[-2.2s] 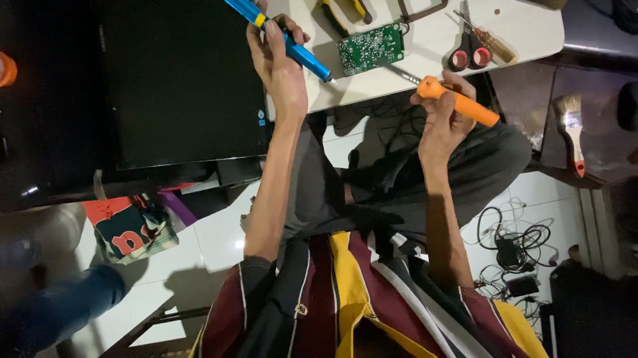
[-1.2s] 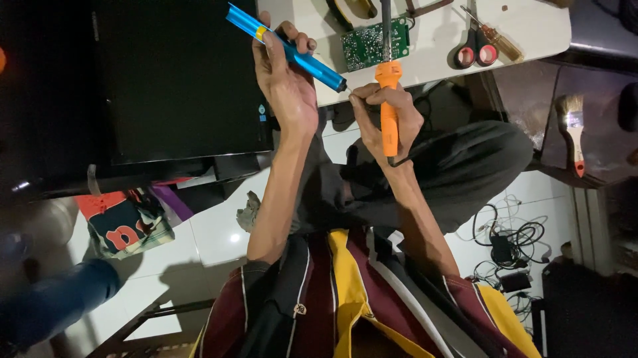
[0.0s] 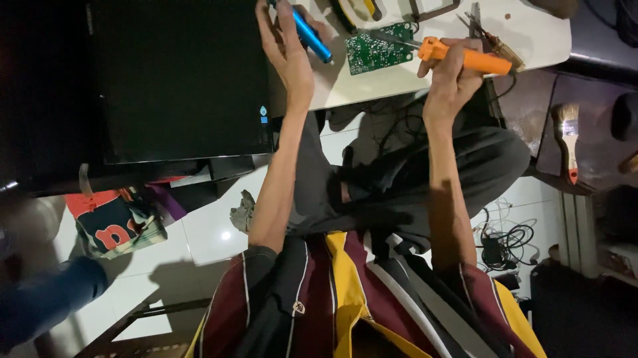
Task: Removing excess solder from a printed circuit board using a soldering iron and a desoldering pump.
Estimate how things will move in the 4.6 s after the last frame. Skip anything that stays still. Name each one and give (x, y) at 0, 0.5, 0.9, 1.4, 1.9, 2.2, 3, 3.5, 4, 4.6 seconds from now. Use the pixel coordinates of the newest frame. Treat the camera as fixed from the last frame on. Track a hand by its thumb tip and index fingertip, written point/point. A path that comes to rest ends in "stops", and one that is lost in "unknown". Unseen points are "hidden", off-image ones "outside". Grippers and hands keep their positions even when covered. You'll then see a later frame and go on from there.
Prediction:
blue desoldering pump: (297, 22) (287, 22) (278, 21) stops
orange soldering iron: (445, 53) (435, 48) (427, 50) (427, 50) (428, 50) (427, 49) (425, 50) (426, 50) (422, 70) (419, 76)
left hand: (286, 23)/outside (274, 23)/(283, 3) (277, 32)/(259, 2) (281, 34)/(262, 5) (280, 34)/(265, 7) (283, 36)/(266, 10) (283, 37)/(268, 10) (281, 34)/(265, 8) (283, 35)/(270, 10) (286, 37)/(272, 8)
right hand: (452, 51)/(446, 45) (451, 36)/(445, 45) (440, 38)/(434, 46) (438, 39)/(438, 49) (440, 39)/(435, 45) (438, 38)/(430, 51) (438, 39)/(429, 48) (440, 39)/(436, 47) (431, 62)/(433, 68) (428, 70)/(428, 72)

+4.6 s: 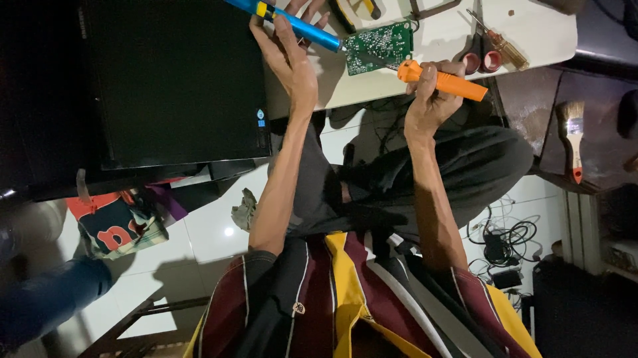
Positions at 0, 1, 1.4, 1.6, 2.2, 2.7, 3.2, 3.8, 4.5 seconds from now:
blue desoldering pump: (280, 19) (283, 19) (283, 19) (283, 18) (279, 20) (281, 20) (284, 25) (287, 25) (239, 48)
orange soldering iron: (421, 75) (418, 75) (415, 78) (414, 79) (414, 79) (414, 78) (414, 78) (416, 76) (451, 73)
left hand: (286, 35)/(272, 6) (286, 32)/(274, 7) (287, 32)/(273, 5) (289, 32)/(274, 6) (285, 33)/(266, 7) (288, 36)/(273, 7) (293, 37)/(275, 11) (295, 37)/(278, 13) (178, 80)/(256, 61)
right hand: (430, 68)/(430, 70) (426, 67)/(420, 76) (419, 70)/(417, 81) (420, 72)/(422, 79) (419, 74)/(424, 78) (419, 71)/(423, 77) (420, 72)/(424, 77) (422, 72)/(428, 77) (442, 84)/(453, 64)

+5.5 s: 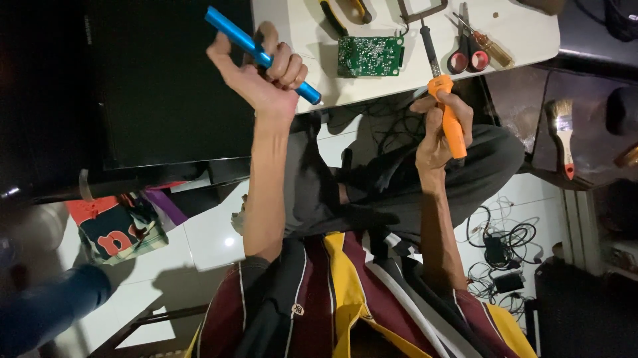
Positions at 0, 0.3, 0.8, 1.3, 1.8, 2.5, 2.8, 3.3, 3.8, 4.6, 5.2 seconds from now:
blue desoldering pump: (263, 57) (269, 54) (281, 43) (274, 26) (285, 44) (270, 45) (300, 47) (311, 42) (296, 44) (291, 20) (294, 20)
orange soldering iron: (444, 97) (440, 99) (437, 103) (427, 88) (404, 78) (401, 85) (407, 87) (413, 85) (440, 67) (424, 80) (425, 80)
left hand: (218, 44)/(265, 64) (241, 41)/(270, 35) (254, 33)/(274, 15) (273, 32)/(260, 1) (268, 46)/(270, 15) (254, 49)/(254, 17) (323, 47)/(313, 40) (342, 64)/(324, 49) (299, 36)/(299, 13) (282, 31)/(265, 5) (288, 30)/outside
right hand: (435, 108)/(443, 93) (438, 111)/(451, 84) (448, 111)/(451, 82) (432, 87)/(429, 80) (375, 91)/(400, 84) (375, 99)/(395, 92) (386, 94)/(398, 94) (397, 96)/(428, 67) (440, 70)/(446, 61) (426, 76)/(430, 74) (427, 77)/(431, 75)

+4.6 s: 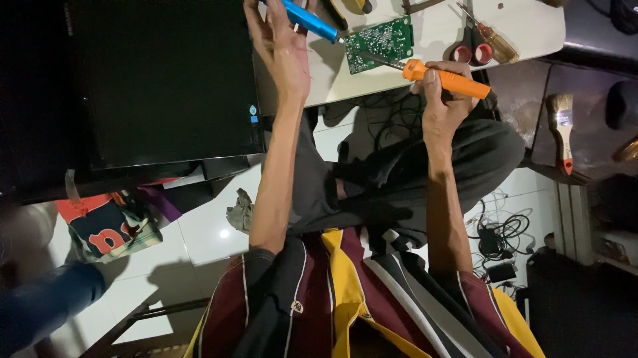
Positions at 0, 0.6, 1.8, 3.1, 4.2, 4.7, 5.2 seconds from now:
blue desoldering pump: (289, 11) (292, 10) (296, 13) (297, 12) (288, 21) (286, 57) (290, 62)
left hand: (280, 22)/outside (286, 22)/outside (293, 24)/outside (289, 23)/outside (295, 33)/(280, 9) (300, 61)/(280, 46) (307, 64)/(290, 54)

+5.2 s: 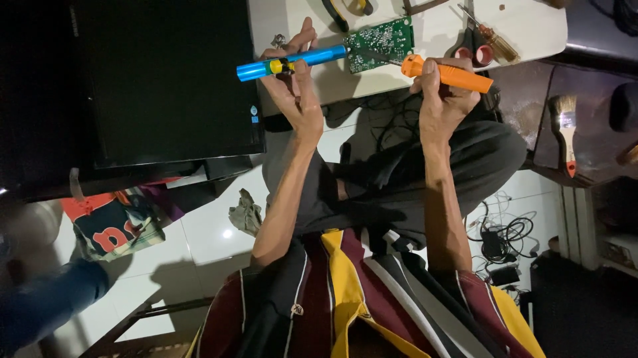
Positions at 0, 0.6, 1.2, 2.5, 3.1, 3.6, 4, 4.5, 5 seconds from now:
blue desoldering pump: (292, 63) (294, 63) (298, 68) (305, 74) (210, 34) (226, 20) (217, 10) outside outside
orange soldering iron: (425, 70) (424, 70) (423, 70) (427, 73) (462, 87) (468, 91) (470, 94) (474, 107) (479, 117)
left hand: (309, 65)/(292, 55) (313, 65)/(297, 57) (318, 67)/(301, 62) (318, 74)/(305, 69) (137, 45)/(214, 51) (134, 2)/(205, 31) outside outside outside
right hand: (428, 64)/(430, 67) (426, 64)/(428, 67) (426, 64)/(429, 66) (430, 69)/(433, 72) (473, 85)/(467, 79) (481, 90)/(475, 83) (483, 92)/(478, 85) (484, 107)/(480, 100) (488, 117)/(485, 112)

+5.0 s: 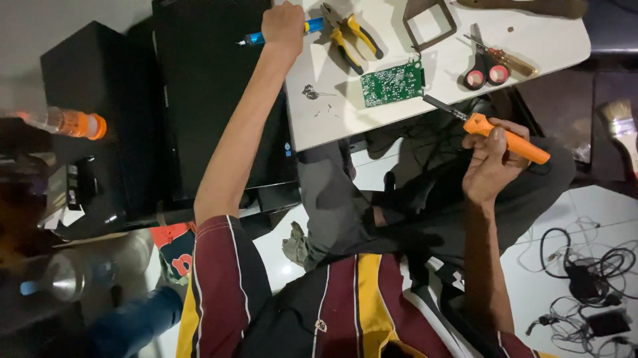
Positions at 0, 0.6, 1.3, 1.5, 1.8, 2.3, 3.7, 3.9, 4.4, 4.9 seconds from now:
blue desoldering pump: (283, 32) (278, 34) (279, 22) (274, 35) (278, 39) (284, 27) (305, 45) (298, 42) (321, 54) (331, 71)
orange soldering iron: (489, 130) (489, 132) (492, 133) (491, 131) (487, 131) (487, 137) (487, 16) (462, 14) (491, 45) (479, 117)
small teal capacitor: (249, 89) (249, 89) (249, 89) (306, 60) (323, 42) outside (447, 11) (433, 20) (423, 26) (423, 26)
left hand: (293, 30)/(292, 25) (288, 30)/(286, 27) (288, 43)/(289, 33) (286, 62)/(282, 44) (286, 37)/(287, 32) (317, 28)/(310, 25) (311, 22)/(320, 34) (300, 10)/(309, 23) (350, 48)/(355, 45) (361, 78)/(357, 75)
right hand: (498, 130)/(497, 125) (497, 133)/(498, 124) (501, 135)/(500, 125) (499, 134)/(499, 124) (494, 134)/(495, 124) (494, 141)/(498, 129) (448, 32)/(475, 17) (436, 31)/(450, 14) (468, 60)/(481, 50) (463, 132)/(474, 116)

